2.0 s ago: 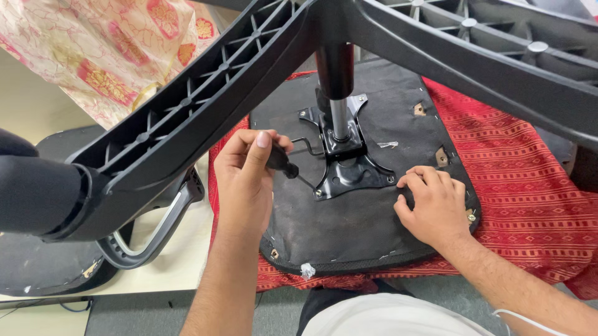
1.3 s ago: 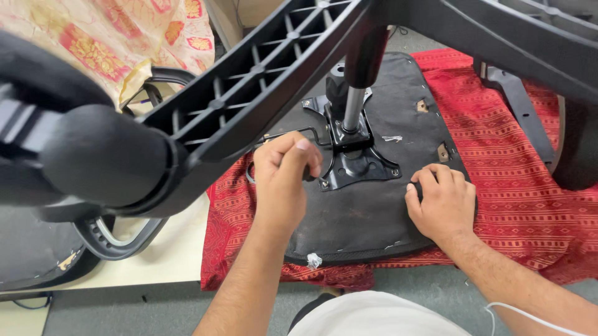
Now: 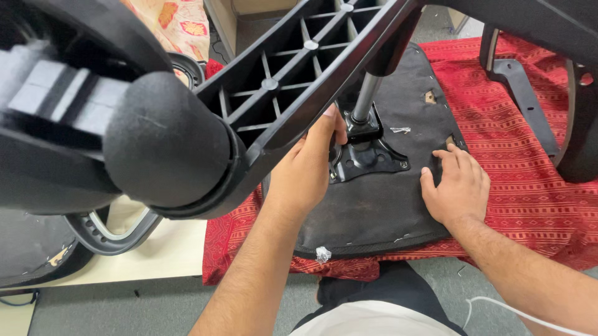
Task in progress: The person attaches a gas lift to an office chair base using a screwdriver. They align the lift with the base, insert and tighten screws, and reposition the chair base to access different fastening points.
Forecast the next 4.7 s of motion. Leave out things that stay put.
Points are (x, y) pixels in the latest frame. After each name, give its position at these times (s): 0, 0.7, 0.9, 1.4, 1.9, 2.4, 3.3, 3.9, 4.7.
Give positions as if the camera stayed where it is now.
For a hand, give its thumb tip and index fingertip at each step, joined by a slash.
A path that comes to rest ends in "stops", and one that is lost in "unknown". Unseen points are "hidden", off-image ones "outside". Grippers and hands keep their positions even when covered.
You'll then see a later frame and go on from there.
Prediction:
black-handled screwdriver: (334, 146) (335, 124) (353, 130) hidden hidden hidden (338, 140) (357, 133) hidden
left hand: (333, 108)/(344, 135) (353, 113)/(347, 112) (346, 98)/(361, 108) (347, 98)/(356, 125) (339, 100)/(359, 116) (345, 108)/(350, 132) (343, 102)/(346, 132) (352, 106)/(370, 118) (348, 100)/(350, 107)

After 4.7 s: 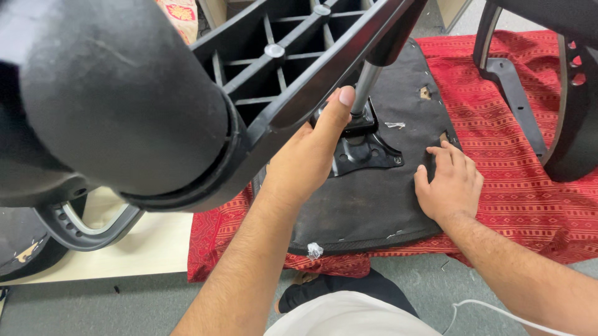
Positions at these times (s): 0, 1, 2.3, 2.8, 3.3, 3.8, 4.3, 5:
black-handled screwdriver: hidden (342, 140) hidden (349, 113) hidden hidden hidden hidden
left hand: (347, 92)/(347, 101) (344, 96)/(337, 138) (353, 92)/(357, 102) (347, 84)/(367, 90) (355, 92)/(360, 115) (353, 85)/(370, 89) (353, 81)/(357, 123) (360, 85)/(356, 114)

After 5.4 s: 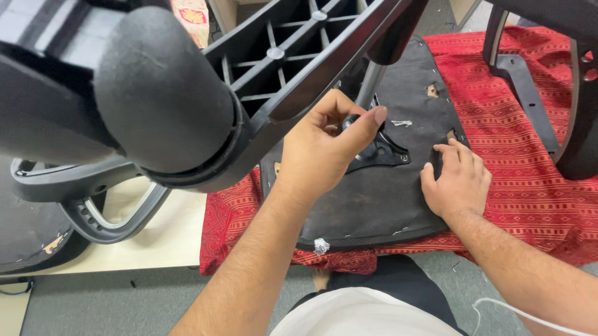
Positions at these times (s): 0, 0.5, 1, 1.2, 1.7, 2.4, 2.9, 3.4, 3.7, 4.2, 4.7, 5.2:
black-handled screwdriver: (353, 129) (353, 112) (335, 122) (325, 127) (341, 113) (345, 115) (343, 113) (333, 129) (327, 129) (337, 126) (336, 133) (322, 126)
left hand: (379, 117)/(362, 128) (385, 89)/(379, 92) (311, 74)/(329, 75) (292, 83)/(314, 90) (373, 84)/(359, 120) (373, 98)/(345, 109) (358, 100)/(358, 107) (348, 118)/(354, 128) (339, 115)/(346, 127) (353, 114)/(356, 125) (335, 108)/(345, 119) (328, 111)/(324, 105)
right hand: (428, 167)/(439, 146) (430, 167)/(442, 144) (432, 169)/(442, 145) (432, 170)/(442, 146) (423, 173)/(434, 153) (429, 169)/(438, 148) (430, 170)/(440, 148) (419, 158)/(422, 150) (420, 180)/(422, 171) (414, 177)/(416, 169) (411, 174)/(413, 163) (415, 179)/(418, 167)

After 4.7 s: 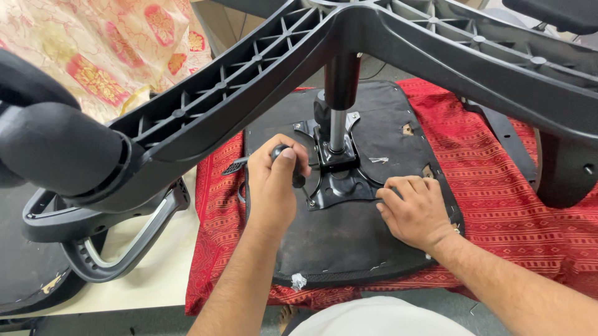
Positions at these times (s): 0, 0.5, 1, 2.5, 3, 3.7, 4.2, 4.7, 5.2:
black-handled screwdriver: (294, 174) (280, 169) (299, 177) (303, 178) (295, 172) (303, 161) (288, 158) (289, 168) (279, 162)
left hand: (292, 153)/(302, 161) (285, 156)/(281, 150) (294, 142)/(303, 161) (312, 145)/(303, 164) (287, 120)/(304, 156) (305, 127)/(319, 135) (309, 130)/(298, 148) (286, 126)/(295, 135) (252, 117)/(277, 129)
right hand: (380, 206)/(381, 196) (386, 211)/(388, 199) (389, 210)/(392, 197) stops

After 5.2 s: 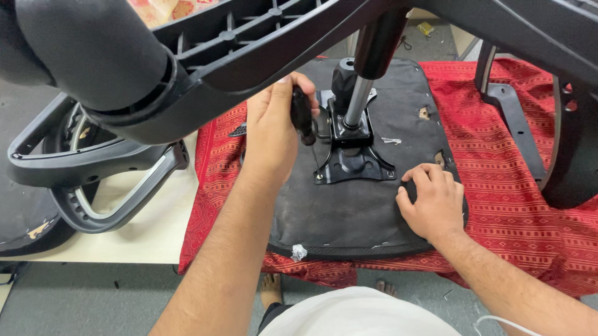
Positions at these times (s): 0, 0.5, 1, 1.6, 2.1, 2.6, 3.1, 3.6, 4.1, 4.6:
black-handled screwdriver: (305, 126) (310, 138) (316, 144) (326, 142) (332, 118) (324, 122) (319, 124) (315, 112) (312, 139) (292, 124)
left hand: (283, 71)/(307, 88) (315, 93)/(303, 103) (308, 100)/(315, 117) (329, 92)/(327, 111) (324, 65)/(329, 98) (323, 58)/(330, 91) (316, 94)/(319, 93) (350, 92)/(352, 99) (306, 100)/(324, 108) (319, 98)/(318, 94)

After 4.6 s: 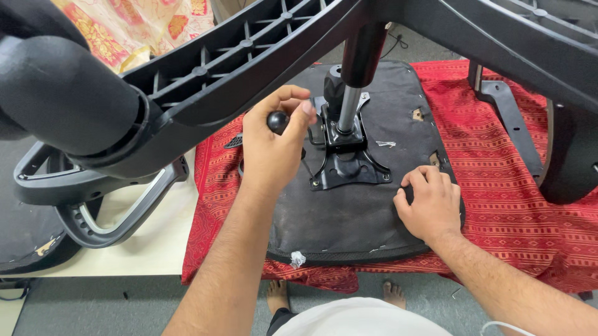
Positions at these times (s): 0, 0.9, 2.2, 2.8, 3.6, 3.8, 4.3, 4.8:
black-handled screwdriver: (284, 131) (311, 132) (310, 120) (311, 123) (326, 127) (321, 116) (319, 132) (344, 118)
left hand: (308, 105)/(307, 101) (337, 113)/(310, 118) (344, 103)/(333, 114) (331, 110)/(320, 117) (322, 95)/(345, 106) (338, 103)/(330, 108) (358, 117)/(342, 131) (358, 103)/(359, 109)

